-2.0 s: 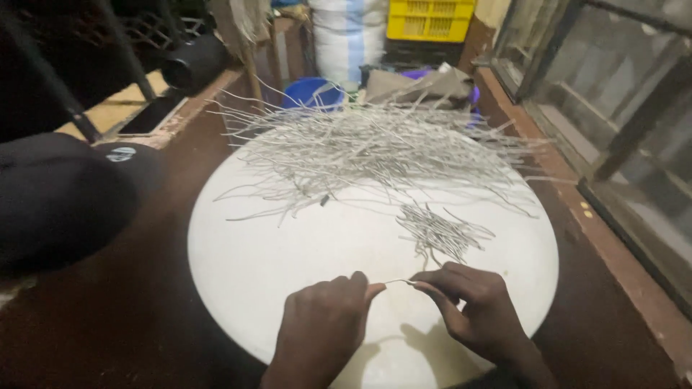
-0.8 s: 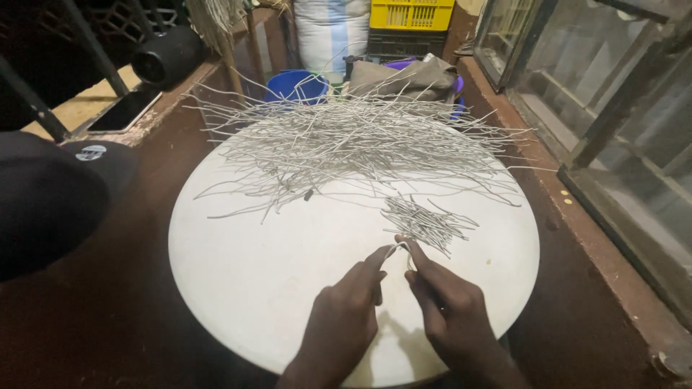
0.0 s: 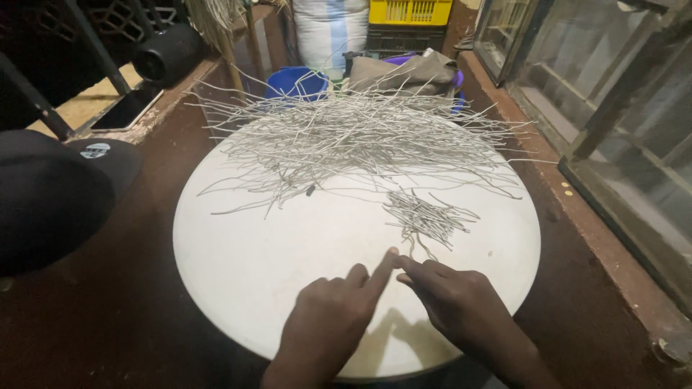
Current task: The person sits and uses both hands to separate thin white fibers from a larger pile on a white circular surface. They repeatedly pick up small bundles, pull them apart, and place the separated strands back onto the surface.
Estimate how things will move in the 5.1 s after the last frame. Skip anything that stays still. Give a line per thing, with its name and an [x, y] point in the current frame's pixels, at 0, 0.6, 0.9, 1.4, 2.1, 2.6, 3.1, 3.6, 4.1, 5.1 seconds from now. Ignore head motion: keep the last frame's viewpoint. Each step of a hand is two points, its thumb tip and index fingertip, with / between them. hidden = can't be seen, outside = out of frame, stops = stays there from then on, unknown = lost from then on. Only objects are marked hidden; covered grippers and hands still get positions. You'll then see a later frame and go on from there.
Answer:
short white wire strand: [398, 263] [396, 304] [409, 338] [421, 333] [427, 345] [402, 296] [410, 303] [416, 270] [392, 251] [324, 297]
left hand: [359, 291]/[391, 251] [363, 320]/[391, 304] [385, 347]/[402, 343] [409, 334]/[413, 337] [411, 343]/[416, 354] [387, 303]/[386, 312] [387, 312]/[388, 314] [407, 287]/[414, 277] [355, 290]/[374, 250] [330, 263]/[349, 262]
right hand: [405, 288]/[394, 255] [431, 319]/[398, 305] [429, 346]/[408, 348] [429, 330]/[444, 344] [435, 348]/[437, 380] [418, 296]/[417, 300] [454, 324]/[406, 306] [425, 293]/[410, 315] [419, 280]/[401, 253] [462, 225]/[437, 208]

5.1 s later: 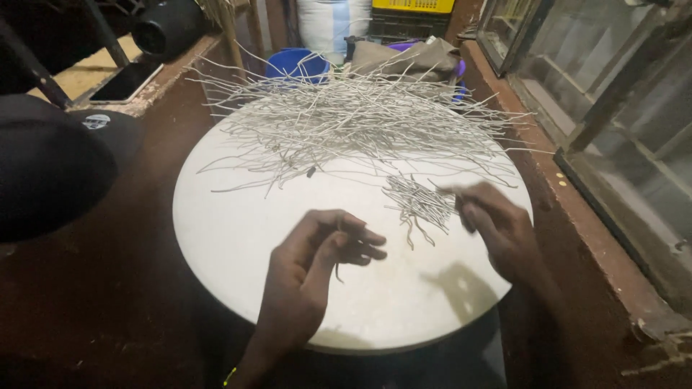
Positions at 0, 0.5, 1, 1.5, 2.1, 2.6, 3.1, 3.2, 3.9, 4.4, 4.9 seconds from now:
short white wire strand: [337, 265] [352, 245] [397, 251] [430, 201] hidden hidden hidden hidden hidden hidden hidden
long white wire strand: hidden hidden hidden hidden hidden [404, 145] [474, 146] [502, 139] [404, 179] [477, 212] [459, 237]
left hand: [344, 233]/[362, 233] [343, 223]/[341, 225] [368, 258]/[385, 257] [341, 232]/[350, 208] [353, 262]/[361, 250] [285, 193]/[293, 170] [316, 236]/[321, 223] [313, 234]/[321, 220] [281, 208]/[291, 209] [337, 224]/[335, 219] [337, 217]/[335, 200]
right hand: [468, 206]/[444, 189] [392, 256]/[370, 246] [412, 262]/[392, 256] [439, 202]/[431, 197] [387, 177]/[385, 170] [400, 144]/[405, 143] [472, 147]/[475, 144] [504, 144]/[505, 142] [505, 184]/[500, 168] [391, 219]/[353, 219] [384, 213]/[356, 213]

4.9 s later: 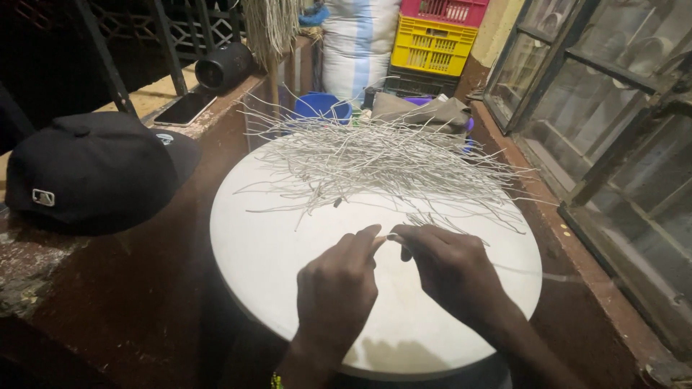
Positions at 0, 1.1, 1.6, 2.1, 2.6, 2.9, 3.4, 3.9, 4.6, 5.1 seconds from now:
long white wire strand: [487, 267] [506, 235] [414, 305] [397, 228] [384, 228] [521, 259] [468, 229] [462, 249] [452, 225] [408, 202]
left hand: [377, 242]/[376, 227] [339, 294]/[373, 288] [356, 323]/[391, 338] [381, 253]/[403, 250] [367, 262]/[380, 258] [345, 283]/[368, 273] [362, 215]/[385, 210] [350, 226]/[360, 213] [356, 216]/[378, 201] [350, 222]/[369, 213]
right hand: [417, 242]/[394, 239] [401, 278]/[384, 280] [407, 314]/[402, 330] [413, 244]/[401, 226] [407, 244]/[384, 230] [402, 274]/[375, 276] [392, 205]/[376, 197] [390, 220]/[371, 211] [409, 200]/[388, 194] [381, 204]/[374, 205]

